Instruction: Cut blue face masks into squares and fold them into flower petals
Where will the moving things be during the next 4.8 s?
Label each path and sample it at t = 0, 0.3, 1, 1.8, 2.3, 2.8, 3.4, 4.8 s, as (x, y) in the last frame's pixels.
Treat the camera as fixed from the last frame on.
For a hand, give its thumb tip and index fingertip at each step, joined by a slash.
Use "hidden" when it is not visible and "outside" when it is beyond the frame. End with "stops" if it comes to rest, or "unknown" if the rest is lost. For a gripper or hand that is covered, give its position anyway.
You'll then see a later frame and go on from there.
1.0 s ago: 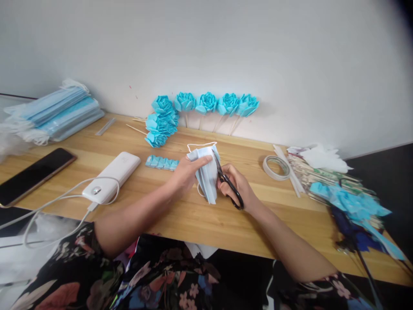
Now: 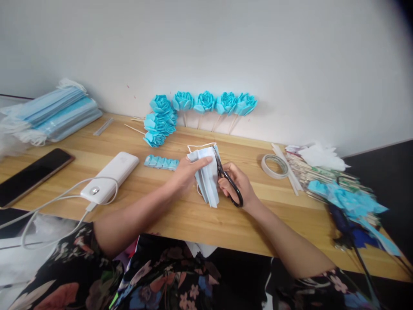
light blue face mask: (207, 175) (207, 177) (202, 172) (200, 175) (206, 193) (250, 162) (240, 158) (236, 159)
black-handled scissors: (225, 177) (225, 175) (226, 178) (250, 167) (240, 167) (294, 153) (269, 154) (257, 159)
mask edge strip with ear loop: hidden hidden hidden (216, 174) (209, 156) (214, 169) (203, 168) hidden
left hand: (214, 157)/(211, 160) (214, 155)/(209, 158) (207, 151)/(202, 153) (200, 145)/(203, 148) (226, 177)/(223, 161) (220, 176)/(222, 163) (208, 174)/(214, 177) (85, 309)/(92, 294)
right hand: (217, 178)/(220, 175) (219, 178)/(220, 174) (226, 184)/(217, 176) (255, 167)/(236, 164) (227, 175)/(227, 161) (269, 156)/(271, 142) (254, 158)/(256, 146) (244, 162)/(244, 152)

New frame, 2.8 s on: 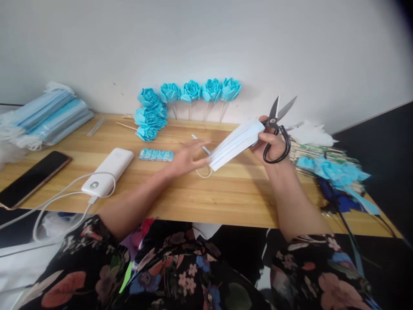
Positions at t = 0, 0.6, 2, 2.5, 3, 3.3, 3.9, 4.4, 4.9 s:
light blue face mask: (236, 144) (228, 142) (225, 143) (221, 143) (217, 147) (211, 147) (206, 158) (212, 144) (200, 135)
black-handled scissors: (274, 129) (253, 135) (243, 141) (241, 140) (242, 143) (241, 140) (235, 144) (245, 138) (236, 141)
left hand: (210, 160)/(212, 148) (201, 162)/(207, 164) (100, 294)/(105, 281) unknown
right hand: (252, 135)/(254, 123) (240, 140)/(242, 129) (232, 145)/(232, 136) (229, 146)/(228, 135) (228, 148)/(224, 137) (228, 144)/(225, 134) (224, 149)/(223, 141) (234, 138)/(235, 132) (231, 132)/(223, 134)

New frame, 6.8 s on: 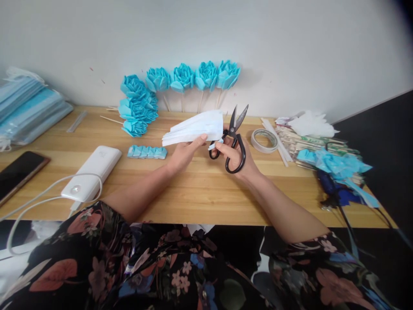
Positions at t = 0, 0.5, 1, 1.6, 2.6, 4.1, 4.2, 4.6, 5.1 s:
light blue face mask: (195, 127) (175, 115) (176, 116) (180, 117) (181, 122) hidden (179, 125) (180, 124) (175, 122)
black-handled scissors: (231, 139) (226, 142) (214, 150) (214, 150) (218, 147) (217, 145) (217, 145) (215, 150) (214, 152)
left hand: (206, 135)/(207, 136) (193, 123)/(190, 136) (193, 124)/(192, 134) (197, 125)/(195, 128) (198, 127)/(196, 130) unknown
right hand: (214, 143)/(215, 128) (217, 138)/(213, 138) (207, 146)/(203, 150) (208, 145)/(203, 150) (211, 142)/(206, 147) (208, 142)/(206, 143) (209, 142)/(207, 144) (206, 147)/(204, 148) (204, 150)/(202, 149)

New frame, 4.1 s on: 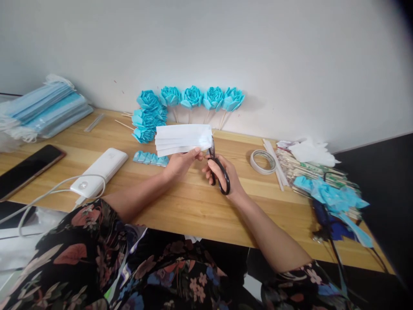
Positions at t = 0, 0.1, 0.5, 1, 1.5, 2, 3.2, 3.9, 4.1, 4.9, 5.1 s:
right hand: (207, 160)/(205, 159) (207, 159)/(206, 159) (204, 164)/(203, 163) (201, 166)/(200, 164) (199, 158)/(200, 158) (202, 162)/(201, 160) (202, 162)/(201, 161) (202, 162)/(200, 161) (201, 163)/(200, 162) (207, 161)/(203, 162) (207, 161)/(204, 163)

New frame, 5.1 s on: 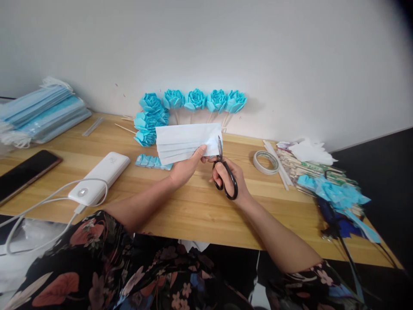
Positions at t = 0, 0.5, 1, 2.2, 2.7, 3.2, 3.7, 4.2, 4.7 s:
light blue face mask: (188, 142) (188, 142) (188, 143) (192, 145) (193, 145) (195, 146) (195, 146) (193, 144) (195, 147)
left hand: (205, 145)/(201, 161) (206, 145)/(202, 160) (205, 145)/(203, 160) (206, 150)/(202, 163) (208, 149)/(201, 163) (208, 152)/(202, 164) (211, 152)/(203, 162) (203, 145)/(201, 164) (206, 147)/(202, 167)
right hand: (216, 162)/(211, 164) (215, 162)/(209, 165) (215, 161)/(209, 165) (221, 160)/(216, 169) (222, 160)/(215, 170) (223, 158)/(219, 172) (223, 159)/(218, 172) (219, 162)/(215, 170) (224, 162)/(218, 169)

